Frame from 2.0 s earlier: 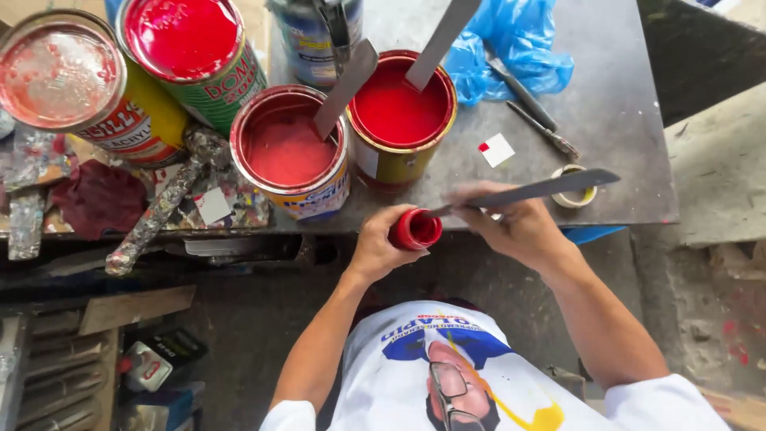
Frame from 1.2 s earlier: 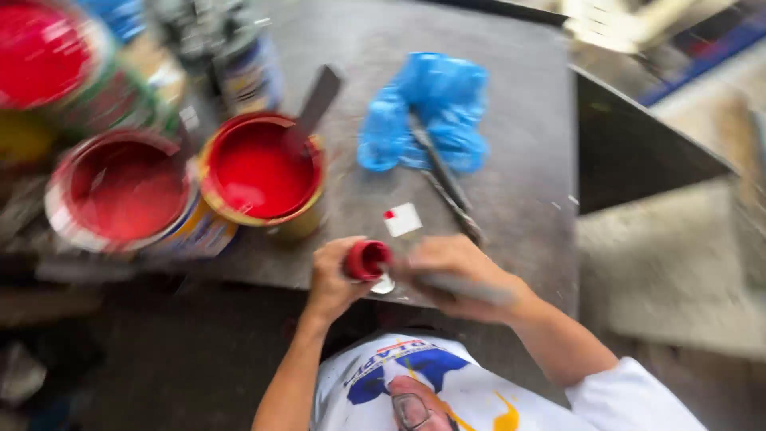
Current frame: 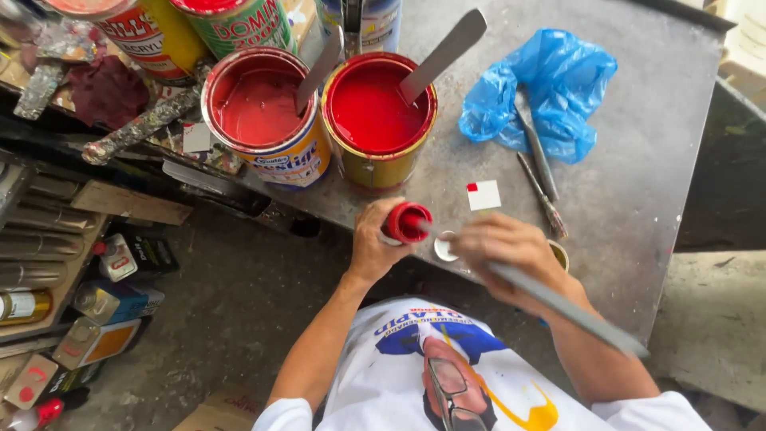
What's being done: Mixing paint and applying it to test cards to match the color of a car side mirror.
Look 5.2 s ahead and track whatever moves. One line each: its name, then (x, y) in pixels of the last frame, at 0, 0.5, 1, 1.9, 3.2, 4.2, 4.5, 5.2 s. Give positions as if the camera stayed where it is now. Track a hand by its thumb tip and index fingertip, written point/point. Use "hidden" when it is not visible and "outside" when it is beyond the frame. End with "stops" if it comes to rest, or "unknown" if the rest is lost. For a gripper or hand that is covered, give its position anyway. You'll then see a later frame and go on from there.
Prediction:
small red paint jar: (408, 223) (413, 231) (409, 229) (433, 205) stops
long metal stirring spatula: (533, 289) (545, 201) (520, 232) (494, 129) (494, 129) (494, 129) (494, 129) (410, 197)
white test card with red corner patch: (483, 195) (483, 195) (483, 195) (483, 195) (483, 195) (389, 245) (410, 177) (377, 131)
green and white card: (196, 138) (196, 138) (196, 138) (196, 138) (585, 242) (500, 189) (480, 164) (460, 194)
left hand: (414, 246)/(405, 204) (422, 250)/(411, 206) (427, 252)/(411, 207) (403, 233)/(385, 201) (524, 277)/(505, 228) (424, 271)/(409, 265) (450, 197)/(440, 190) (417, 175)/(400, 140)
right hand: (463, 281)/(445, 275) (473, 222)/(479, 216) (448, 237)/(443, 242) (499, 213)/(508, 196) (595, 238)/(591, 235) (524, 193)/(525, 191) (502, 174)/(504, 175) (492, 184)/(489, 181)

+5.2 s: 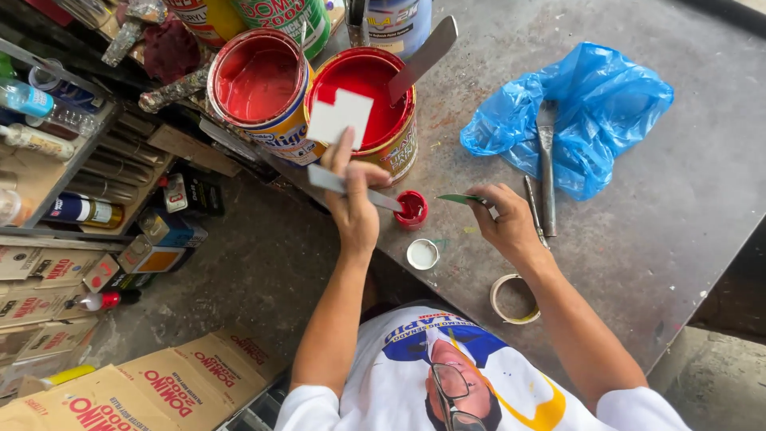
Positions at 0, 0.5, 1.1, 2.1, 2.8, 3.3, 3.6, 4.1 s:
long metal stirring spatula: (357, 190) (322, 181) (322, 183) (341, 158) stops
white test card with red corner patch: (340, 119) (309, 90) (321, 90) (388, 231) stops
green and white card: (463, 200) (423, 197) (419, 196) (433, 188) (419, 209) (419, 208) (428, 200) (430, 201)
left hand: (349, 169)/(349, 131) (279, 191)/(320, 111) (287, 193)/(331, 116) (391, 240)/(373, 234) (396, 232)/(386, 235) stops
right hand: (469, 196)/(465, 193) (441, 196)/(431, 197) (429, 194)/(425, 195) (433, 191)/(436, 186) (418, 212)/(420, 206) (418, 210)/(422, 204) (426, 203)/(430, 197) (430, 202)/(435, 197)

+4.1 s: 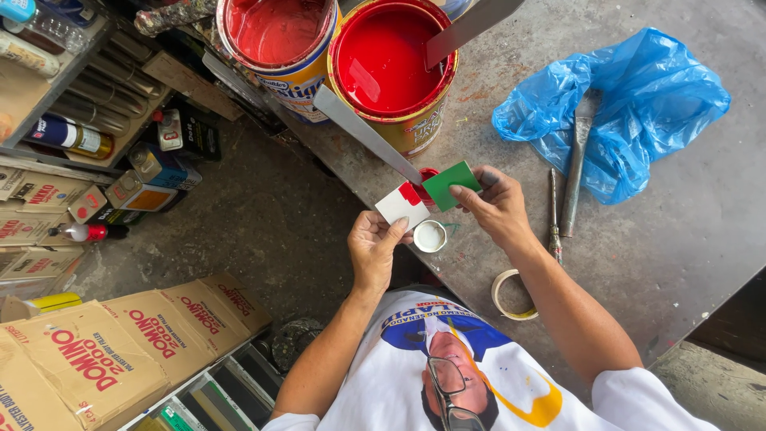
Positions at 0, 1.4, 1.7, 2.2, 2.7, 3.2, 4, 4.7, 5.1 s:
white test card with red corner patch: (402, 207) (391, 235) (415, 227) (365, 231) (333, 228) (297, 204) (301, 216) (383, 200) (384, 200)
green and white card: (451, 186) (449, 229) (460, 236) (485, 224) stops
small white jar lid: (430, 236) (430, 236) (430, 236) (430, 236) (418, 269) (423, 252) (464, 287) (444, 270) (428, 286)
left hand: (407, 218)/(394, 219) (397, 240)/(395, 237) (422, 232)/(418, 227) (370, 238)/(367, 233) (334, 236)/(333, 232) (295, 217)/(295, 217) (299, 227)/(296, 225) (378, 213)/(367, 216) (422, 288)/(426, 281)
right hand: (451, 188)/(458, 183) (465, 235)/(451, 228) (478, 253)/(454, 229) (476, 243)/(484, 223) (431, 276)/(435, 275) (451, 249)/(463, 239) (501, 288)/(490, 275) (485, 263)/(460, 250) (464, 282)/(447, 265)

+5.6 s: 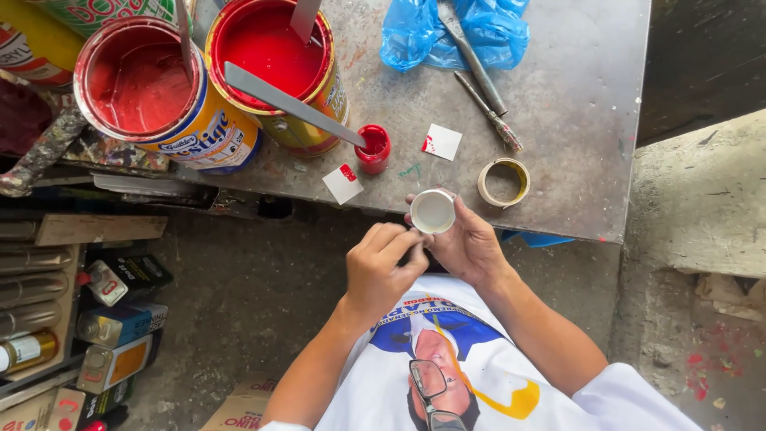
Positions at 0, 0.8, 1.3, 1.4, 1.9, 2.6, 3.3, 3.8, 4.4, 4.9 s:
white test card with red corner patch: (342, 183) (342, 183) (342, 183) (342, 183) (342, 183) (342, 183) (342, 183) (345, 183) outside outside
green and white card: (442, 141) (438, 145) (442, 143) (442, 144) (432, 186) (433, 200) (435, 157) (411, 143) (411, 143) hidden
small white jar lid: (432, 212) (414, 188) (413, 187) (413, 171) (399, 142) (399, 142) (399, 142) (399, 142) (399, 142) hidden
left hand: (414, 240)/(419, 243) (339, 216)/(341, 229) (444, 231)/(432, 207) (446, 219)/(431, 193) (439, 230)/(439, 229) (446, 209)/(440, 204) (439, 199)/(423, 206) (342, 187)/(328, 205) outside outside
right hand: (453, 198)/(439, 191) (438, 156)/(452, 138) (444, 151)/(455, 123) (445, 147)/(455, 125) (443, 206)/(442, 179) (446, 210)/(438, 195) (445, 160)/(443, 157) (448, 172)/(426, 154) (391, 390)/(361, 396) outside

